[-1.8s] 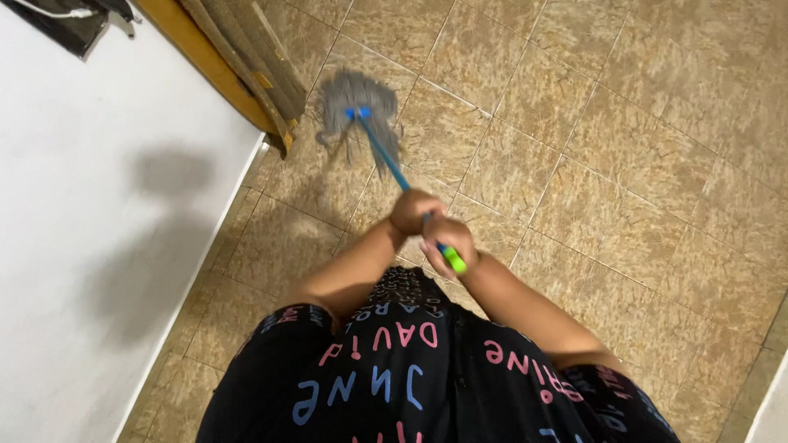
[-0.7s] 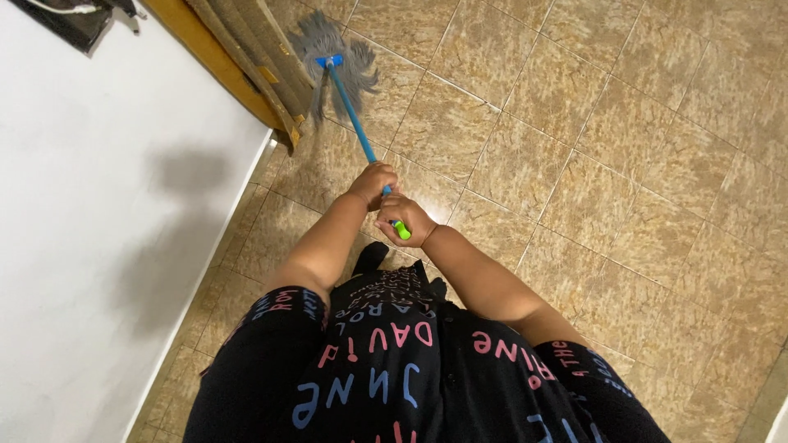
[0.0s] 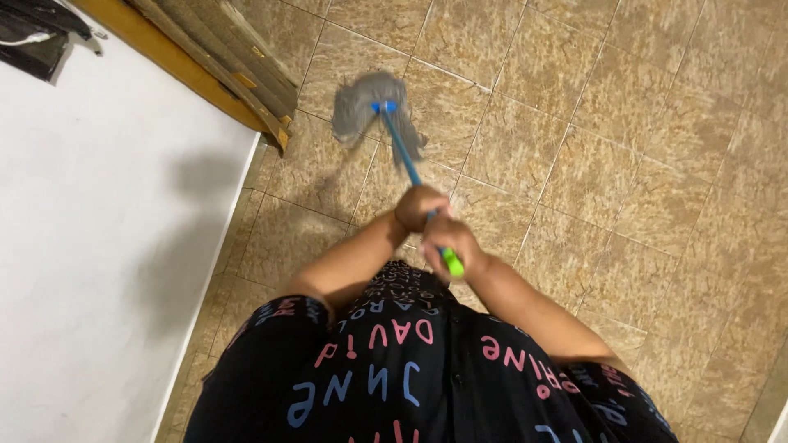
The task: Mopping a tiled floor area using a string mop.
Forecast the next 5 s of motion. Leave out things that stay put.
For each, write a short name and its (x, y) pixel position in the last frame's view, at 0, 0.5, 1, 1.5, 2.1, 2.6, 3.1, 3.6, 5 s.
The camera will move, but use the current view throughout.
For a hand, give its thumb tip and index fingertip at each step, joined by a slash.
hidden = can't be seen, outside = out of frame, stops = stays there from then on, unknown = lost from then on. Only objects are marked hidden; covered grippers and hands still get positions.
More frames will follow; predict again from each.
gray string mop with blue handle: (384, 112) (407, 91) (416, 92) (437, 141) (461, 72) (477, 170) (519, 90) (513, 169) (604, 133)
left hand: (454, 214)/(440, 217) (456, 221)/(449, 225) (467, 186)/(453, 193) (480, 259)/(465, 262) (465, 202)/(459, 201) (492, 280)/(472, 277) (487, 217)/(483, 216) (509, 279)/(491, 277) (546, 229)/(540, 227)
right hand: (423, 254)/(430, 260) (431, 253)/(437, 263) (441, 214)/(447, 224) (454, 298)/(454, 307) (445, 225)/(449, 230) (452, 318)/(465, 323) (467, 238)/(471, 241) (468, 322)/(483, 329) (532, 239)/(530, 245)

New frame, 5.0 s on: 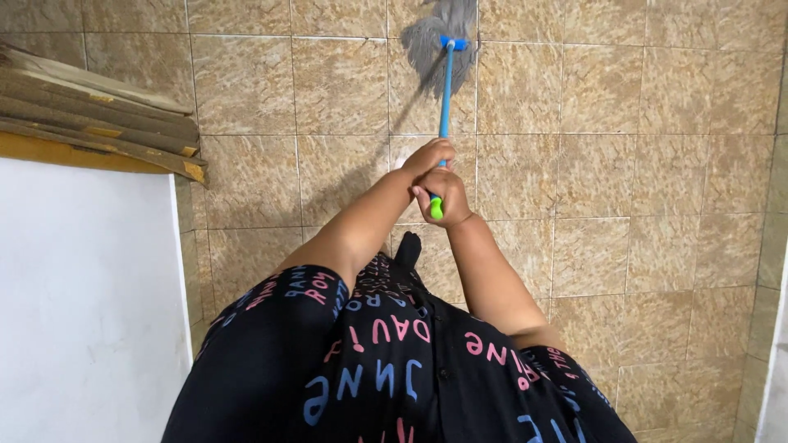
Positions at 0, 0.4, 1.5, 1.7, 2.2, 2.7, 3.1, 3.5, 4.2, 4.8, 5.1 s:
gray string mop with blue handle: (452, 48) (432, 149) (400, 147) (398, 108) (380, 80) (349, 89) (327, 39) (318, 143) (276, 123) (228, 78) (219, 75)
left hand: (453, 166)/(446, 165) (466, 250)/(450, 252) (463, 257)/(447, 256) (452, 212)/(440, 214) (432, 204)/(424, 210) (419, 204)/(410, 206) (395, 169)/(389, 169) (423, 238)/(408, 243) (387, 213)/(385, 221) (339, 158)/(337, 164) (347, 188)/(343, 192)
right hand: (414, 186)/(417, 192) (416, 304)/(439, 308) (435, 320)/(460, 322) (422, 261)/(443, 266) (403, 256)/(421, 259) (391, 257)/(408, 258) (369, 223)/(379, 223) (395, 309)/(416, 307) (362, 292)/(383, 284) (320, 222)/(332, 222) (319, 251)/(336, 247)

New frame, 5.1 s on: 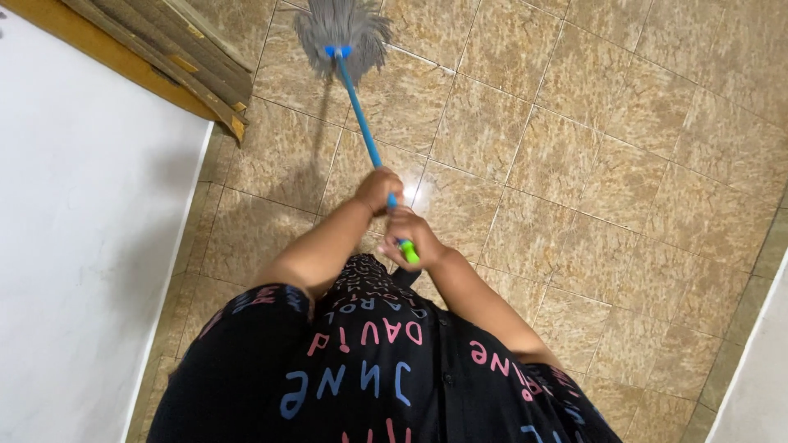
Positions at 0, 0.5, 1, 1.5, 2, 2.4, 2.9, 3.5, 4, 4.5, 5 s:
gray string mop with blue handle: (339, 55) (318, 128) (275, 50) (279, 118) (295, 67) (389, 138) (423, 72) (495, 137) (521, 179) (565, 152) (549, 213)
left hand: (399, 195)/(394, 198) (421, 230)/(407, 225) (364, 181)/(358, 183) (374, 220)/(362, 227) (386, 196)/(380, 199) (443, 247)/(428, 250) (436, 210)/(426, 210) (503, 244)/(494, 243) (504, 289)/(499, 286) (509, 247)/(506, 246) (495, 298)/(488, 295)
right hand: (378, 248)/(396, 249) (392, 279)/(415, 281) (340, 235)/(359, 231) (344, 295)/(368, 290) (378, 257)/(390, 256) (412, 307)/(431, 312) (419, 266)/(429, 270) (495, 284)/(501, 292) (495, 331)/(501, 341) (500, 279)/(505, 286) (480, 347)/(489, 350)

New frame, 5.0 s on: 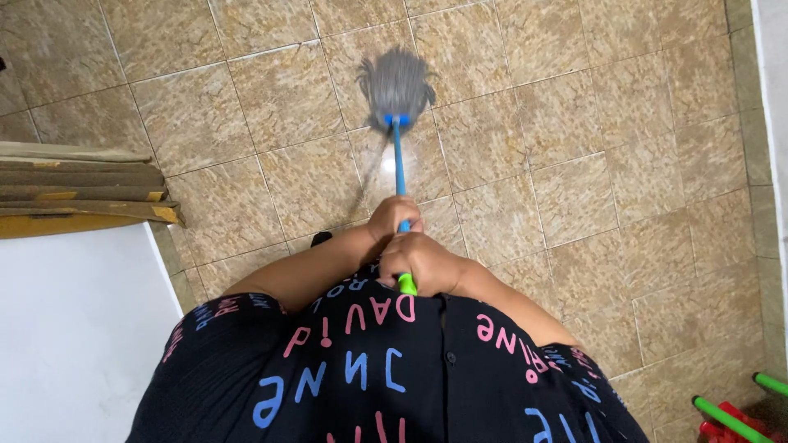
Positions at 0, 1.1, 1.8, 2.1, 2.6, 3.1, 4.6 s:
gray string mop with blue handle: (396, 123) (407, 149) (444, 143) (421, 152) (276, 359) (248, 388) (260, 332)
left hand: (422, 226)/(413, 228) (362, 236)/(367, 209) (413, 236)/(406, 242) (369, 268)/(361, 277) outside outside outside
right hand: (387, 284)/(395, 282) (340, 276)/(345, 264) (392, 190)/(397, 186) (378, 195)/(372, 190) (278, 384)/(271, 380) (275, 377)/(264, 373) (312, 335)/(309, 331)

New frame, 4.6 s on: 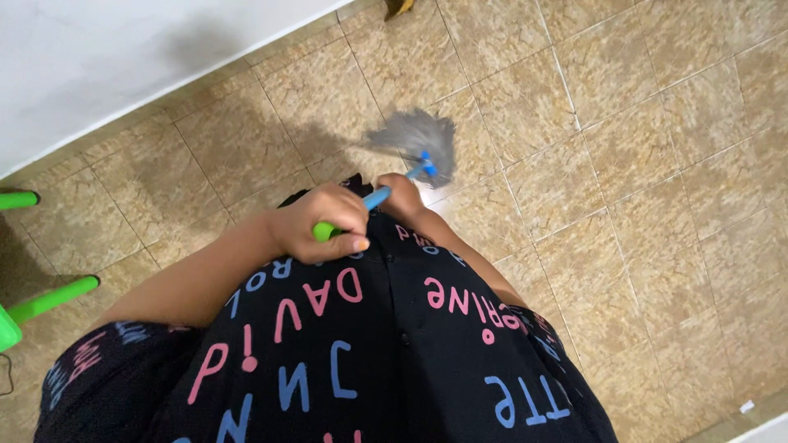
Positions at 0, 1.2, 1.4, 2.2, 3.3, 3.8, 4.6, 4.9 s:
gray string mop with blue handle: (425, 165) (415, 124) (474, 149) (349, 82) (347, 118) (435, 157) (346, 101) (372, 92)
left hand: (365, 246)/(344, 243) (346, 258)/(319, 265) (351, 222)/(336, 228) (371, 267)/(347, 265) (351, 293)/(332, 287) (363, 282)/(349, 282) (356, 288)/(343, 281) (355, 272)/(346, 273)
right hand: (376, 200)/(379, 195) (362, 185)/(365, 181) (397, 187)/(395, 185) (339, 166)/(339, 164) (324, 181)/(326, 178) (389, 207)/(389, 208) (327, 175)/(329, 173) (355, 179)/(357, 177)

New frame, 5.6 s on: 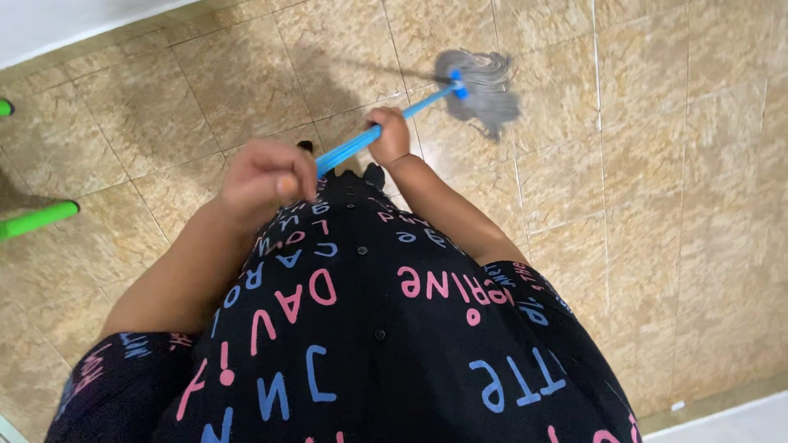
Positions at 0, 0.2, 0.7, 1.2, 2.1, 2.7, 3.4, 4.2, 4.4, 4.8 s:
gray string mop with blue handle: (456, 86) (369, 50) (420, 66) (493, 150) (445, 109) (489, 167) (426, 41) outside outside outside
left hand: (280, 177)/(300, 190) (346, 282)/(340, 257) (386, 264)/(352, 251) (324, 133)/(331, 157) (380, 265)/(348, 268) (328, 169)/(320, 185) (298, 197)/(287, 205) outside outside/(73, 6) outside
right hand: (365, 127)/(367, 128) (334, 128)/(335, 126) (387, 154)/(387, 154) (412, 153)/(409, 150) (386, 163)/(385, 162) (394, 159)/(391, 156) (349, 117)/(349, 116) (162, 45)/(162, 40) (198, 14)/(195, 9) outside

